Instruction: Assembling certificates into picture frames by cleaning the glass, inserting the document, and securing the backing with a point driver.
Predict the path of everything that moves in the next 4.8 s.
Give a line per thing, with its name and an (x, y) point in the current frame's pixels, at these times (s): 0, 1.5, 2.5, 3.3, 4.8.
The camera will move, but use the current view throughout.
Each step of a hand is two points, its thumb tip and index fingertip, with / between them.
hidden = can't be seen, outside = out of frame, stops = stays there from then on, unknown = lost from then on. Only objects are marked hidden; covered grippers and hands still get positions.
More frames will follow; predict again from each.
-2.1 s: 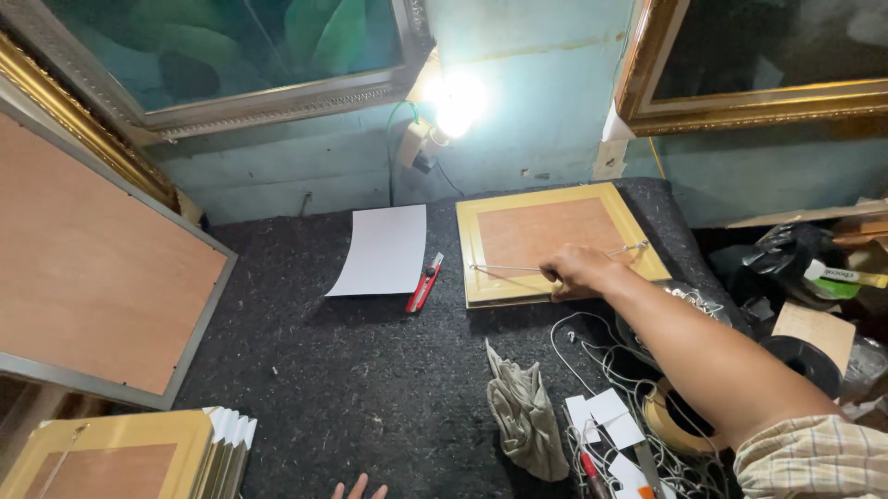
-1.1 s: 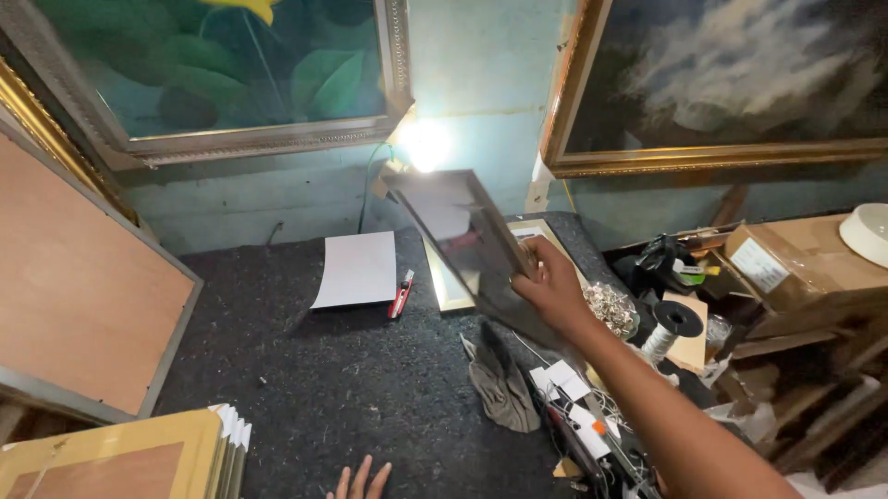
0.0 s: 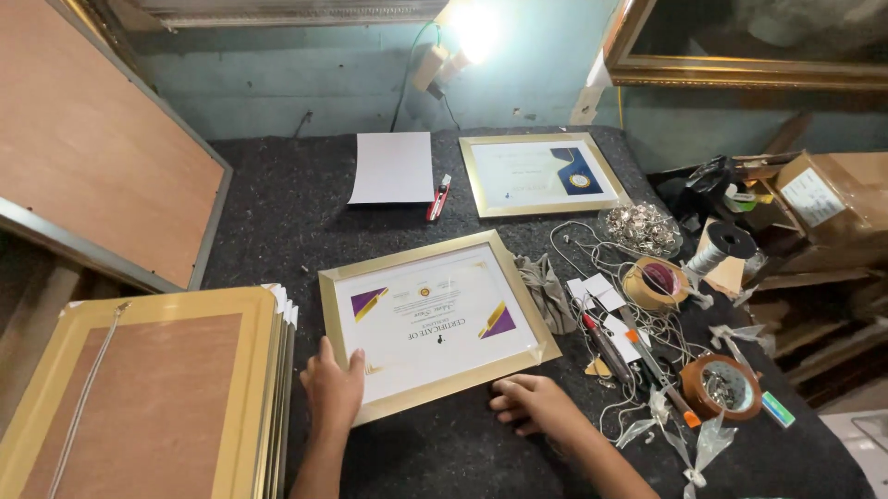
clear plastic film strip: hidden (455, 360) (446, 362) (493, 335) (443, 314)
left hand: (357, 350)/(321, 337) (346, 369)/(344, 355) (361, 289)/(336, 266) (440, 373)/(434, 337) (372, 334)/(352, 305)
right hand: (500, 383)/(491, 390) (549, 330)/(545, 323) (527, 347)/(528, 343) (591, 306)/(592, 301) (529, 305)/(531, 329)

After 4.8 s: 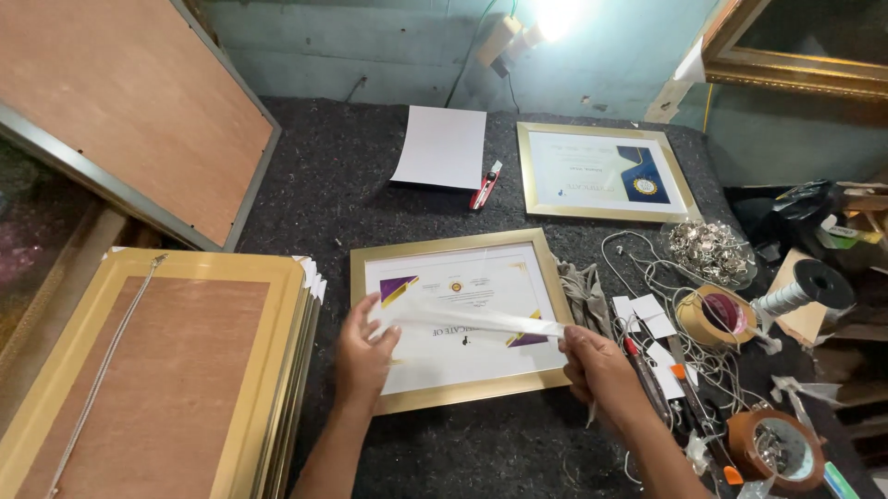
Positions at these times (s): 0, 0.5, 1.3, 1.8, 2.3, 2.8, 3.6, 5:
clear plastic film strip: (472, 320) (475, 342) (491, 355) (498, 344) (504, 350) (505, 341) (476, 342) (479, 335)
left hand: (394, 329)/(378, 295) (464, 318)/(482, 319) (467, 339)/(478, 346) (497, 347)/(506, 355) (505, 369)/(471, 349) (493, 352)/(500, 334) (485, 340)/(476, 346) (455, 319)/(451, 324)
right hand: (568, 326)/(566, 353) (516, 364)/(519, 388) (558, 328)/(557, 336) (522, 348)/(527, 346) (504, 355)/(502, 350) (491, 358)/(482, 350) (494, 360)/(518, 321) (540, 348)/(547, 328)

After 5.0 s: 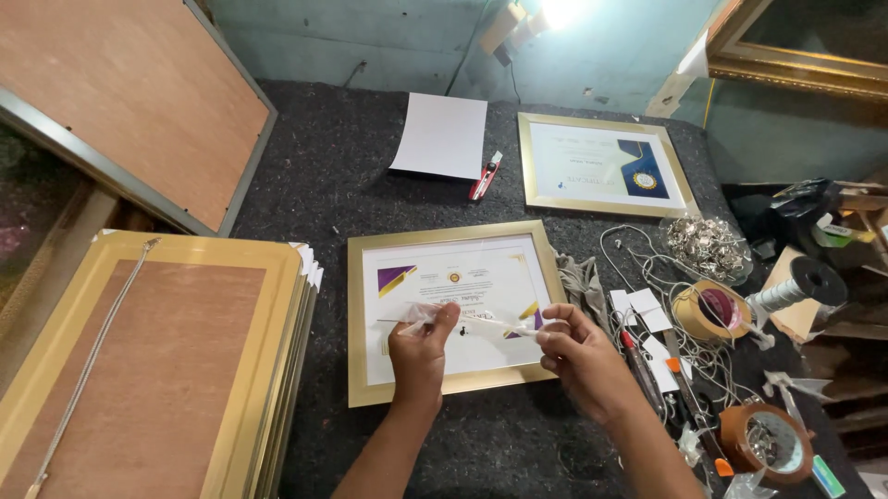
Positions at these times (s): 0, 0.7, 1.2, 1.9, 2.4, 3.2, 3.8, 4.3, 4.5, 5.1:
clear plastic film strip: (479, 324) (500, 331) (499, 327) (498, 344) (499, 346) (501, 344) (506, 354) (521, 378) (523, 338) (503, 334)
left hand: (454, 308)/(451, 313) (481, 328)/(471, 329) (497, 340)/(469, 311) (499, 338)/(479, 340) (496, 331)/(492, 347) (509, 348)/(507, 336) (498, 356)/(500, 353) (466, 348)/(474, 338) (464, 333)/(459, 329) (508, 341)/(501, 349)
right hand: (539, 339)/(547, 319) (535, 318)/(514, 301) (502, 342)/(505, 356) (492, 358)/(514, 373) (505, 345)/(502, 348) (516, 359)/(522, 324) (513, 358)/(505, 329) (537, 361)/(557, 354) (541, 342)/(561, 329) (521, 347)/(534, 339)

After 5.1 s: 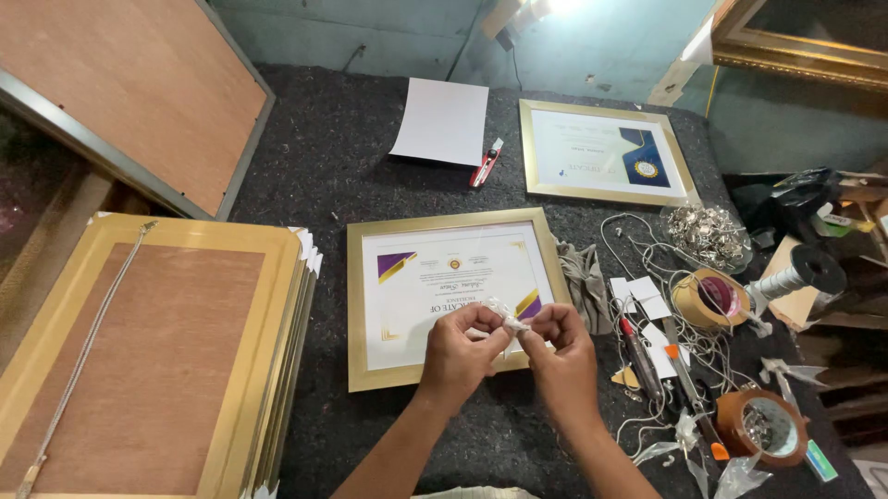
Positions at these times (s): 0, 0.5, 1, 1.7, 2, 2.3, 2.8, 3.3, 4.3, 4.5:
clear plastic film strip: (506, 320) (501, 323) (502, 320) (504, 319) (498, 307) (507, 300) (527, 315) (523, 333) (515, 321) (508, 321)
left hand: (511, 327)/(504, 335) (501, 332)/(489, 340) (499, 325)/(481, 334) (496, 313)/(506, 309) (449, 287)/(458, 292) (453, 293)/(462, 300) (478, 303)/(479, 309) (504, 349)/(509, 340) (510, 325)/(510, 324) (504, 324)/(512, 315)
right hand: (524, 333)/(538, 325) (521, 336)/(538, 327) (521, 326)/(540, 325) (515, 325)/(513, 319) (547, 316)/(542, 322) (537, 325)/(535, 304) (541, 307)/(536, 311) (544, 315)/(526, 299) (518, 320)/(511, 319) (509, 325)/(498, 317)

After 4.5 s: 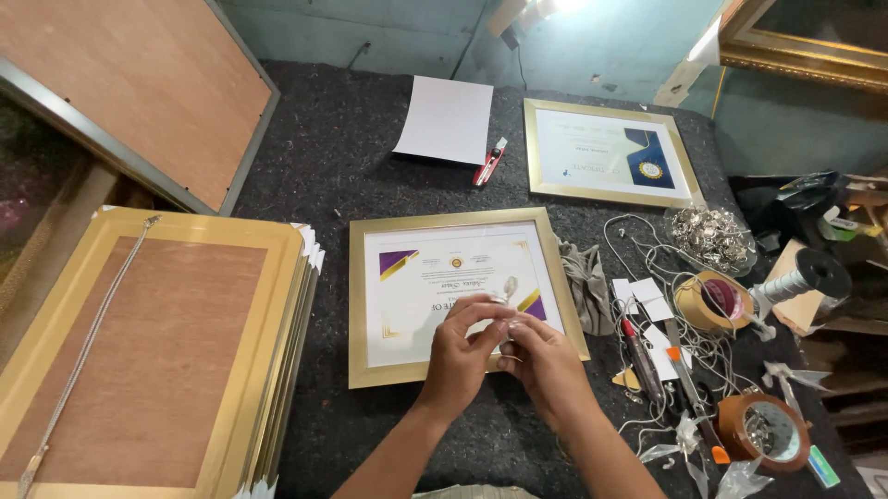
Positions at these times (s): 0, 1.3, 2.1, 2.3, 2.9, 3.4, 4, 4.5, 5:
clear plastic film strip: (508, 319) (495, 330) (485, 328) (480, 337) (498, 348) (505, 334) (511, 323) stops
left hand: (504, 322)/(512, 314) (499, 335)/(484, 320) (497, 333)/(480, 326) (506, 342)/(481, 321) (510, 375)/(485, 338) (499, 328)/(478, 322) (505, 339)/(490, 326) (517, 341)/(506, 330) (502, 340)/(497, 335)
right hand: (509, 324)/(498, 316) (498, 351)/(503, 329) (502, 340)/(507, 333) (513, 348)/(515, 320) (518, 354)/(485, 320) (511, 345)/(504, 321) (509, 337)/(521, 319) (520, 330)/(534, 317) (518, 342)/(534, 332)

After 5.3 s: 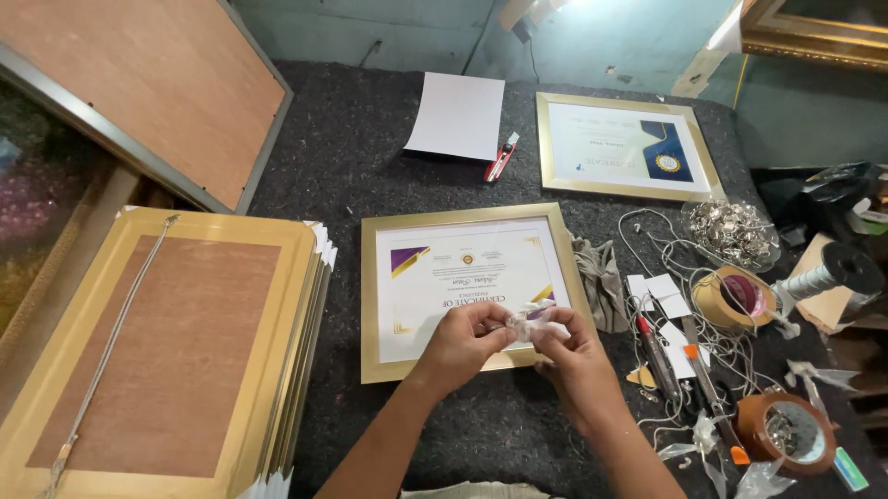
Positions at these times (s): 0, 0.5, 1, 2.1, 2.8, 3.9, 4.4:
clear plastic film strip: (531, 324) (525, 316) (539, 306) (538, 321) (519, 329) stops
left hand: (517, 333)/(517, 330) (525, 328)/(515, 333) (485, 292)/(474, 311) (540, 336)/(526, 318) (522, 321)/(497, 328) (532, 327)/(514, 324) (523, 332)/(524, 326)
right hand: (535, 333)/(545, 320) (530, 327)/(533, 335) (592, 298)/(594, 324) (536, 327)/(529, 315) (520, 344)/(533, 310) (532, 343)/(519, 315) (532, 342)/(541, 314)

